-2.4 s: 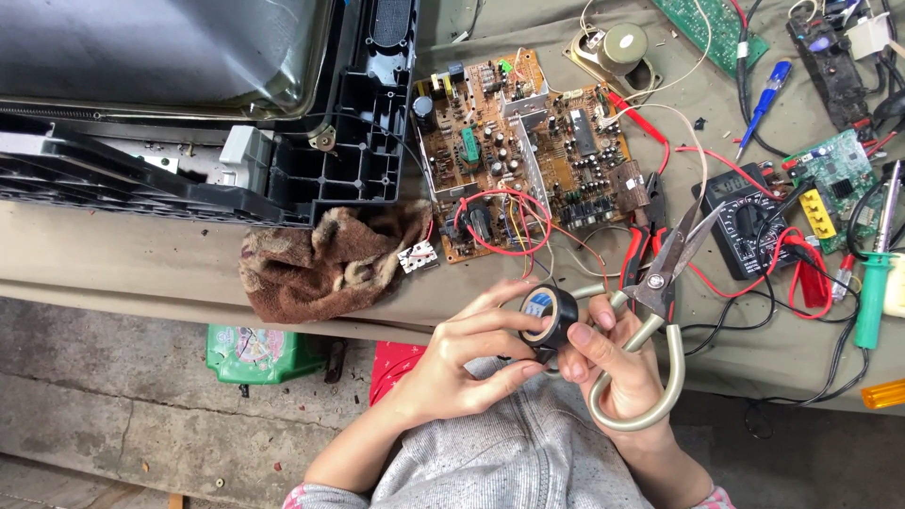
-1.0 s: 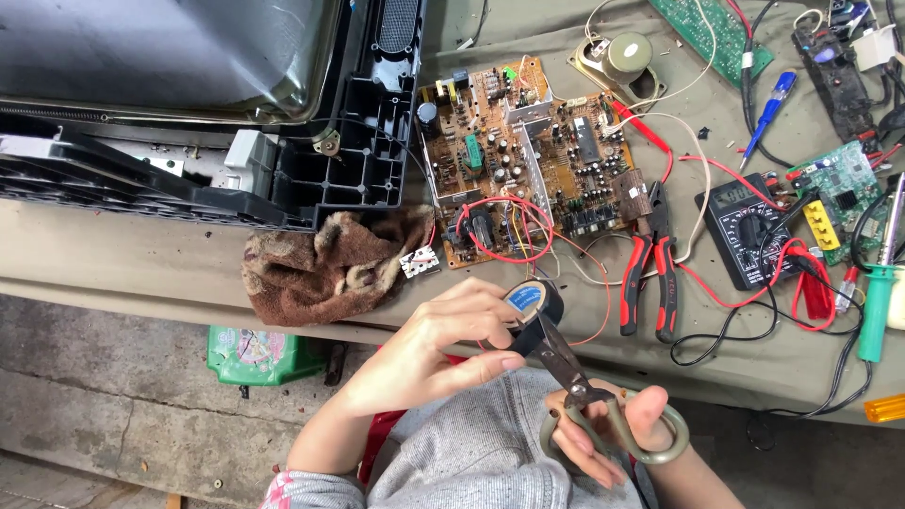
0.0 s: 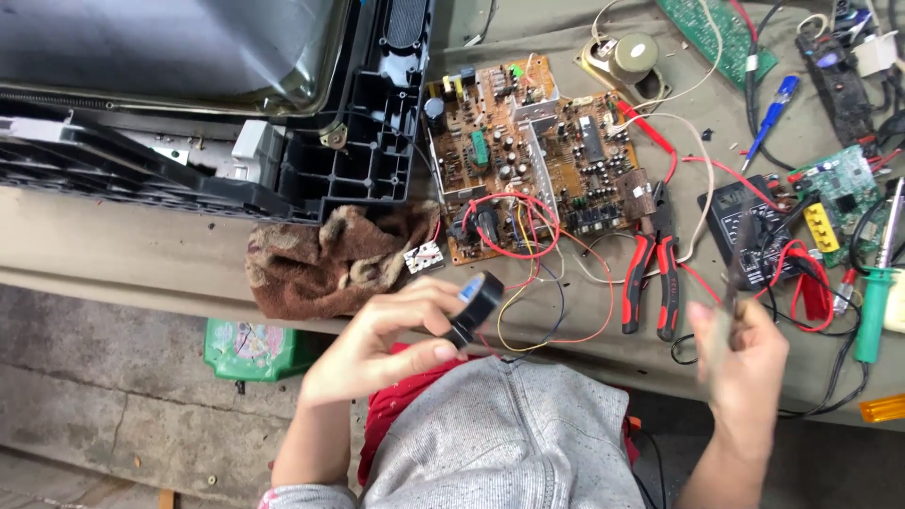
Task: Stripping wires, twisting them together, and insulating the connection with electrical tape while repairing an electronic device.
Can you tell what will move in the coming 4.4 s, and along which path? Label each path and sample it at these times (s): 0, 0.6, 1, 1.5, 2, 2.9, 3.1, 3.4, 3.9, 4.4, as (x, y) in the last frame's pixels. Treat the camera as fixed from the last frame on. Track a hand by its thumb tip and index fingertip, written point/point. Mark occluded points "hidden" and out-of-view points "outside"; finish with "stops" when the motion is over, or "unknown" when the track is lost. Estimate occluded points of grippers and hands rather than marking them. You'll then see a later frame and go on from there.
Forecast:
black electrical tape roll: (475, 305) (544, 326) (593, 370) (816, 242) stops
grey-handled scissors: (728, 308) (743, 225) (732, 233) stops
small piece of black tape: (455, 338) (522, 360) (553, 405) (497, 332) (548, 406) (579, 351) (567, 348) (563, 352) (554, 359) hidden
spliced orange and yellow wires: (609, 304) (609, 304) (609, 304) (609, 304) (609, 304) (621, 285) (616, 282) (612, 286) (612, 293) (613, 294)
left hand: (453, 354)/(452, 356) (515, 375)/(524, 362) (536, 414)/(560, 397) (494, 344)/(505, 296) (546, 418)/(569, 374) (568, 344)/(595, 310) (564, 351)/(590, 307) (559, 364)/(586, 311) (558, 364)/(590, 319) (558, 356)/(592, 317)
right hand: (703, 305)/(706, 329) (668, 256)/(690, 254) (608, 380)/(595, 350) (782, 238)/(855, 230) (554, 406)/(553, 400) (586, 358)/(580, 356) (574, 352)/(569, 353) (568, 356)/(563, 350) stops

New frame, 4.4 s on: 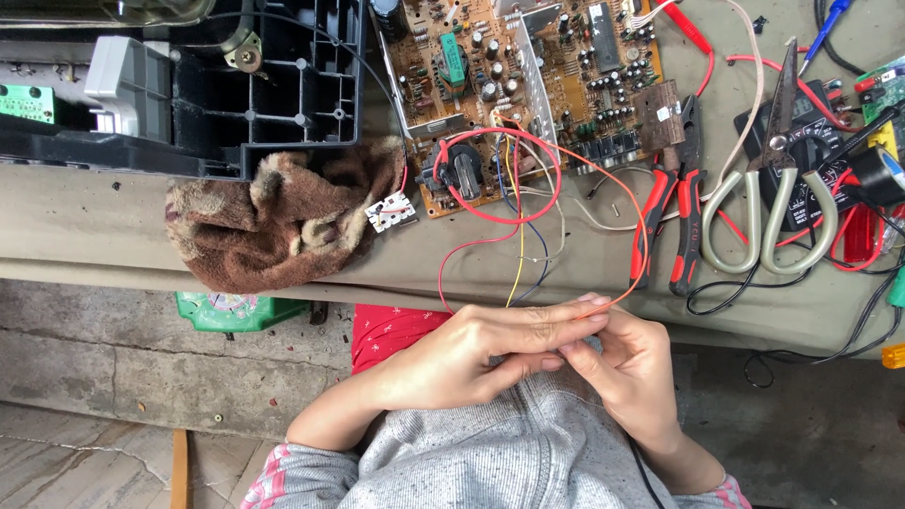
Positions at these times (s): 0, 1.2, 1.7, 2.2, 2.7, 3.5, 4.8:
small piece of black tape: hidden (553, 337) (541, 344) (546, 367) (544, 377) (531, 366) (536, 363)
spliced orange and yellow wires: (632, 283) (615, 271) (590, 262) (573, 268) (592, 310) (599, 316) (597, 315)
left hand: (556, 368)/(603, 322) (501, 336)/(568, 307) (507, 326)/(541, 304) (511, 358)/(532, 324) (507, 370)/(487, 355) (515, 386)/(501, 344) (517, 371)/(512, 339)
right hand: (567, 340)/(559, 327) (560, 339)/(541, 329) (551, 348)/(540, 334) (548, 370)/(571, 299) (553, 379)/(560, 366) (546, 364)/(553, 361) (540, 368)/(550, 360)

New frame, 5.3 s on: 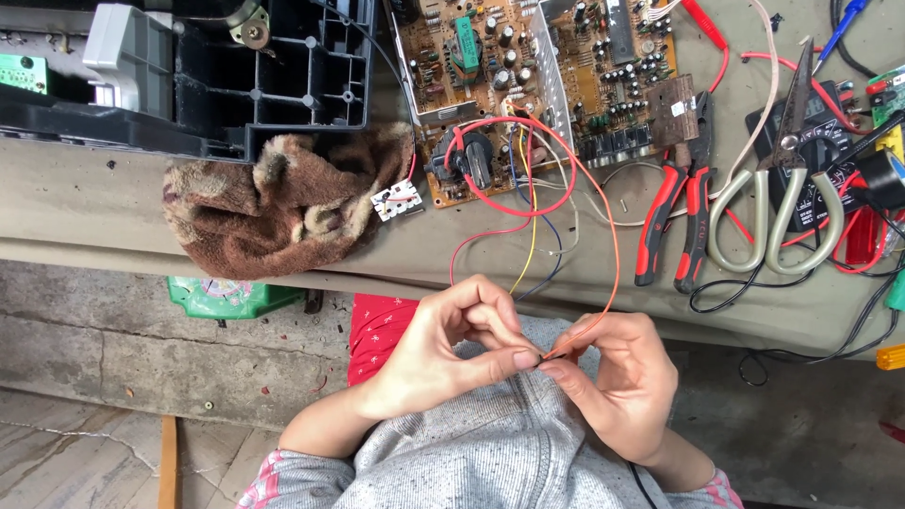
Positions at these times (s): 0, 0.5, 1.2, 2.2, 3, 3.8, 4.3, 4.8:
small piece of black tape: (549, 358) (532, 363) (537, 346) (542, 353) (532, 365) (527, 366) (551, 352) (548, 351)
spliced orange and yellow wires: (607, 307) (602, 306) (611, 305) (611, 312) (604, 313) (604, 317) (633, 316) (627, 318)
left hand: (530, 364)/(511, 330) (528, 362)/(509, 329) (529, 348)/(523, 307) (531, 361)/(513, 312) (527, 361)/(511, 323) (521, 353)/(515, 305) (525, 362)/(537, 351) (533, 361)/(539, 348)
right hand: (548, 368)/(580, 341) (545, 363)/(547, 345) (543, 353)/(552, 309) (549, 357)/(551, 349) (543, 368)/(543, 356) (542, 364)/(543, 365) (564, 347)/(565, 348) (557, 353)/(560, 350)

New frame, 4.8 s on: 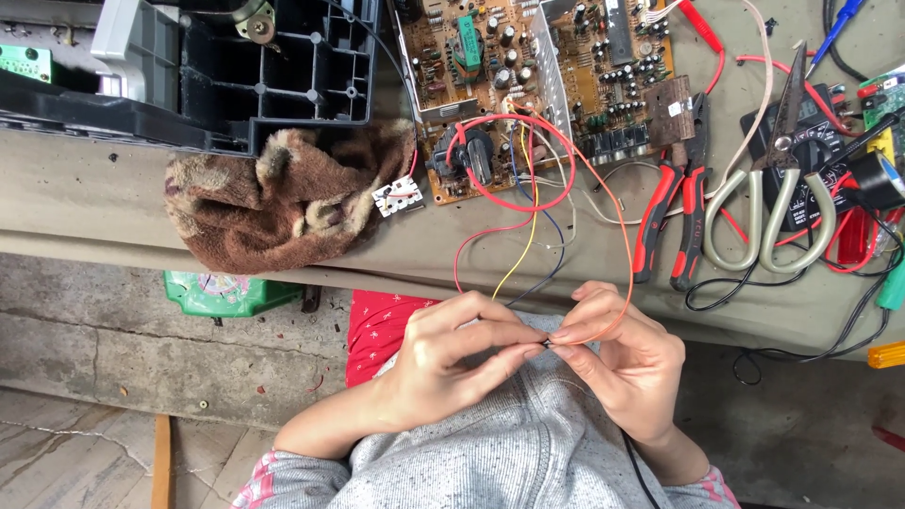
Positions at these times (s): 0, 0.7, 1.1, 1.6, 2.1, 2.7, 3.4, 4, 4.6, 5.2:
spliced orange and yellow wires: (624, 310) (616, 305) (612, 307) (615, 307) (615, 303) (603, 304) (620, 298) (616, 297) (626, 293) (626, 297)
left hand: (531, 352)/(538, 339) (533, 348)/(525, 336) (532, 350)/(527, 335) (534, 350)/(529, 336) (520, 342)/(541, 291) (531, 323)/(536, 261) (530, 334)/(528, 258) (536, 334)/(540, 268) (537, 354)/(525, 329) (540, 352)/(503, 326)
right hand: (555, 345)/(558, 342) (545, 339)/(547, 324) (539, 342)/(541, 323) (541, 353)/(552, 296) (564, 334)/(555, 340) (555, 344)/(543, 345) (572, 328)/(555, 333) (568, 337)/(552, 340) (569, 328)/(562, 327) (569, 333)/(562, 329)

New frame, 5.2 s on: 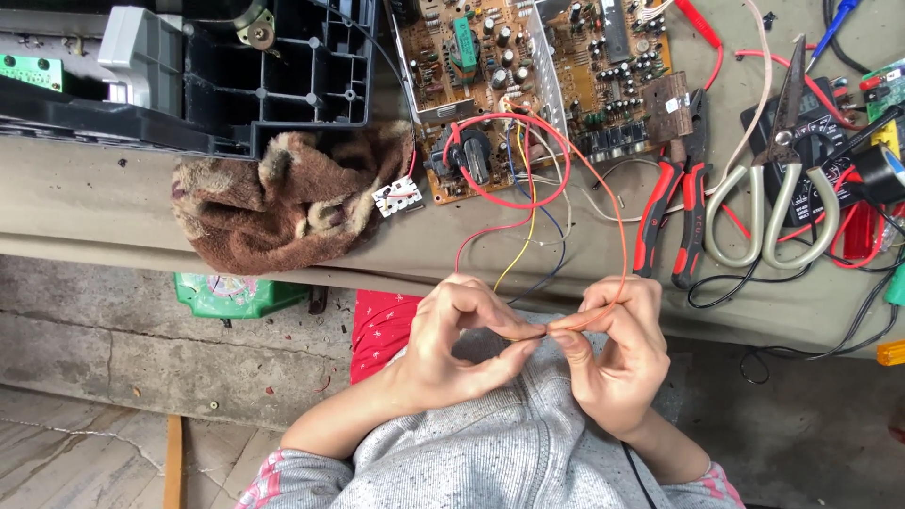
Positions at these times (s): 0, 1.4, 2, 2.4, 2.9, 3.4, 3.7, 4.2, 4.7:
left hand: (534, 346)/(497, 320) (535, 343)/(512, 324) (502, 360)/(501, 368) (539, 342)/(525, 322) (536, 330)/(525, 317) (530, 346)/(524, 326) (525, 335)/(525, 322) (528, 353)/(526, 344) (522, 342)/(527, 324)
right hand: (563, 327)/(557, 323) (554, 327)/(546, 325) (550, 321)/(545, 321) (551, 323)/(546, 321) (558, 323)/(552, 316) (549, 333)/(547, 323) (552, 332)/(551, 325) (548, 349)/(549, 335) (556, 336)/(554, 323)

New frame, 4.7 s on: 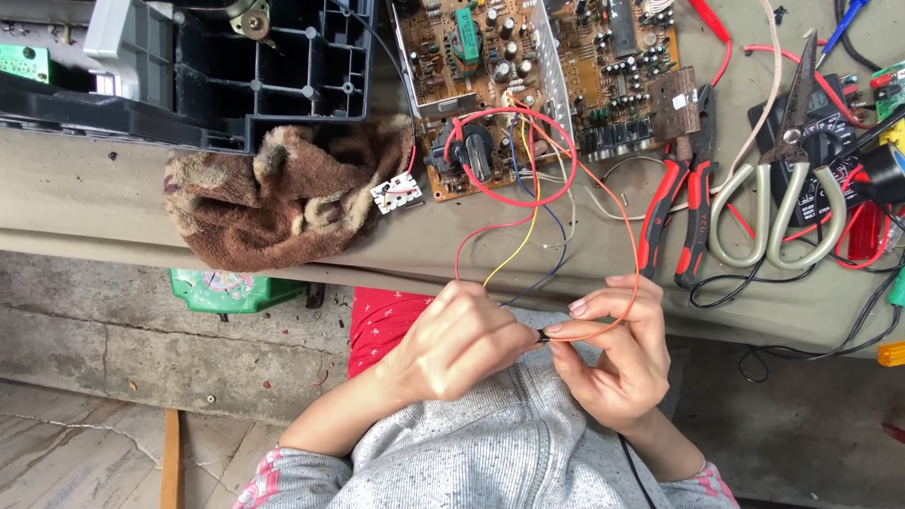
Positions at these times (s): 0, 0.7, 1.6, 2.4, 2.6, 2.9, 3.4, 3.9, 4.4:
small piece of black tape: (543, 336) (531, 336) (535, 327) (534, 330) (525, 335) (522, 337) (524, 344) (539, 335) (537, 332)
left hand: (524, 347)/(529, 329) (510, 362)/(527, 342) (521, 337)/(496, 268) (501, 323)/(507, 249) (511, 305)/(521, 252) (523, 325)/(521, 248) (529, 334)/(529, 258) (531, 346)/(523, 309) (526, 356)/(532, 353)
right hand: (558, 340)/(556, 327) (558, 340)/(555, 337) (551, 330)/(551, 329) (560, 328)/(558, 326) (554, 331)/(544, 329) (549, 334)/(539, 335) (549, 333)/(545, 331) (549, 331)/(550, 332) (552, 329)/(554, 336)

